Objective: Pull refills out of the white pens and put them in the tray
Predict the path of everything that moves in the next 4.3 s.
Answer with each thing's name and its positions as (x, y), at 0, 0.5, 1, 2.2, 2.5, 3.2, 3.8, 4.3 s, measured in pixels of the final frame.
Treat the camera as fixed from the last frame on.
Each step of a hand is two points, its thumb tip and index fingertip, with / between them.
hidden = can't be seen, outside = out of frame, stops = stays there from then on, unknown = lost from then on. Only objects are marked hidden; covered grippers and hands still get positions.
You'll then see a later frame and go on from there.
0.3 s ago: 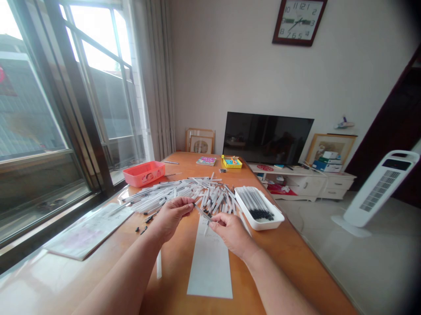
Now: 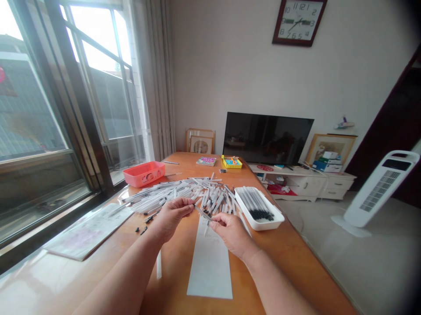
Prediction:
white pen: (207, 216) (205, 216) (207, 216) (206, 217) (205, 219) (205, 217) (205, 220) (206, 228)
right hand: (211, 223)/(209, 224) (210, 217)/(211, 232) (212, 215)/(209, 228) (211, 215)/(209, 229) (209, 218)/(209, 226) (207, 219)/(209, 229) (206, 221)/(207, 231) (205, 224)/(204, 234)

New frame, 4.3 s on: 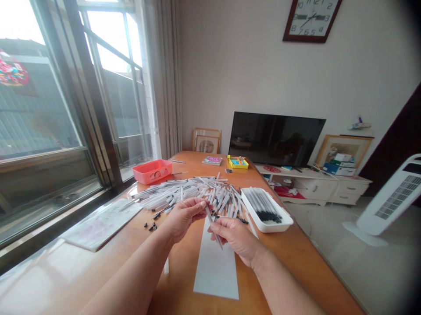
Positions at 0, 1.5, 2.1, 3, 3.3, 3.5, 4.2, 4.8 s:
white pen: (214, 227) (238, 209) (238, 210) (235, 207) stops
left hand: (205, 203)/(208, 206) (173, 203)/(173, 199) (170, 214)/(171, 214) (206, 210)/(206, 211) (211, 210)/(211, 213) (212, 212)/(212, 215) (216, 214)/(215, 219) (216, 213)/(216, 218)
right hand: (212, 222)/(211, 232) (237, 203)/(237, 210) (236, 203)/(237, 211) (236, 203)/(236, 207) (234, 204)/(235, 205) (231, 205)/(232, 206) stops

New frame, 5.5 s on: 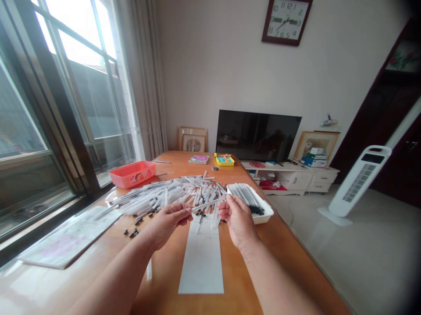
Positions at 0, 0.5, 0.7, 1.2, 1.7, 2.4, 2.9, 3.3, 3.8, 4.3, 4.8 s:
white pen: (209, 204) (208, 203) (209, 199) (260, 191) (254, 197) hidden hidden hidden hidden hidden hidden
white pen barrel: hidden hidden hidden hidden hidden hidden hidden hidden (210, 217) (214, 213) (221, 204)
left hand: (193, 209)/(192, 216) (188, 204)/(191, 205) (185, 201)/(188, 199) (183, 200)/(183, 200) (183, 200)/(183, 201) (172, 194)/(171, 196) (151, 193)/(150, 192) (157, 205)/(157, 204) (166, 208)/(162, 214) (179, 208)/(179, 212) (202, 227)/(197, 223)
right hand: (229, 195)/(225, 200) (227, 197)/(225, 199) (229, 197)/(228, 198) (267, 196)/(266, 193) (265, 203)/(262, 200) (264, 205)/(262, 203) (261, 198)/(260, 197) (225, 207)/(222, 207) (216, 215)/(212, 216) (213, 213)/(210, 213) (220, 201)/(218, 212)

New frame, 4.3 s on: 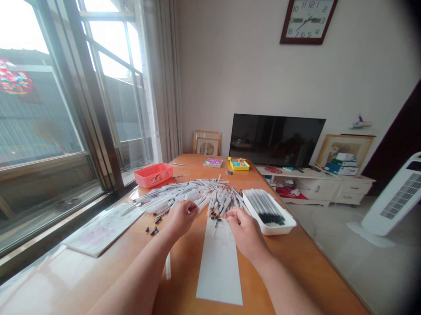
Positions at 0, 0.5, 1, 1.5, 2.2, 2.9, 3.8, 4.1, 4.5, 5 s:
white pen barrel: (232, 218) (240, 209) (239, 210) (237, 218) (231, 221) (226, 224) (226, 216) (225, 216) (226, 219) (209, 222)
thin black ink refill: (216, 224) (217, 224) (212, 224) (203, 214) (198, 208) (200, 213) hidden hidden hidden hidden
left hand: (197, 210)/(196, 214) (219, 231)/(213, 227) (200, 229)/(203, 232) (195, 211)/(194, 213) (184, 202)/(184, 201) (188, 205)/(187, 204) (175, 221)/(177, 219) (169, 230)/(174, 228) (179, 222)/(179, 223) (201, 206)/(199, 207)
right hand: (231, 217)/(227, 217) (238, 206)/(237, 217) (238, 206)/(238, 217) (234, 219)/(231, 220) (234, 226)/(228, 221) (230, 229)/(224, 224) (230, 225)/(228, 222) (230, 225)/(229, 223) (227, 226)/(225, 223) (214, 236)/(211, 234)

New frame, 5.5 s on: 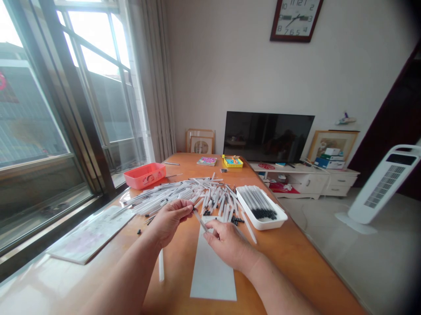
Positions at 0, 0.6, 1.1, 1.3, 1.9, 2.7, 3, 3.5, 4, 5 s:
left hand: (194, 207)/(193, 208) (197, 206)/(196, 208) (196, 204)/(196, 206) (194, 202)/(194, 206) (191, 202)/(193, 201) (194, 203)/(194, 205) (193, 202)/(198, 201) (195, 203)/(199, 203) (194, 203)/(195, 196) (194, 204)/(197, 207)
right hand: (207, 235)/(205, 235) (210, 231)/(206, 233) (209, 227)/(206, 231) (209, 227)/(206, 228) (208, 224)/(203, 224) (206, 225)/(209, 225) (209, 220)/(207, 230) (208, 222)/(206, 232) (207, 222)/(206, 234) (210, 220)/(205, 233)

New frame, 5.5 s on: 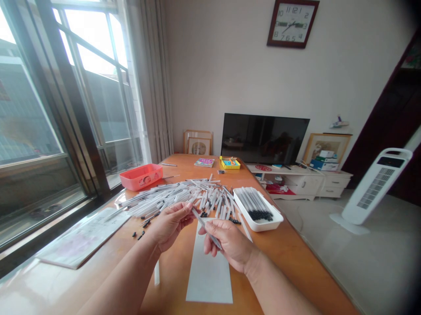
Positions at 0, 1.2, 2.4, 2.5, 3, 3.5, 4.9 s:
white pen barrel: (207, 228) (208, 231) (221, 221) (221, 221) (221, 220) (221, 222) (224, 209)
left hand: (193, 206)/(195, 211) (194, 207)/(199, 211) (189, 215)/(188, 206) (189, 216)/(190, 210) (182, 216)/(185, 215) (184, 211)/(187, 212) (206, 215)/(205, 218)
right hand: (207, 222)/(202, 235) (207, 224)/(200, 235) (220, 211)/(216, 217) (219, 211)/(216, 217) (220, 211)/(215, 216) (219, 211)/(216, 217) (226, 206)/(225, 207)

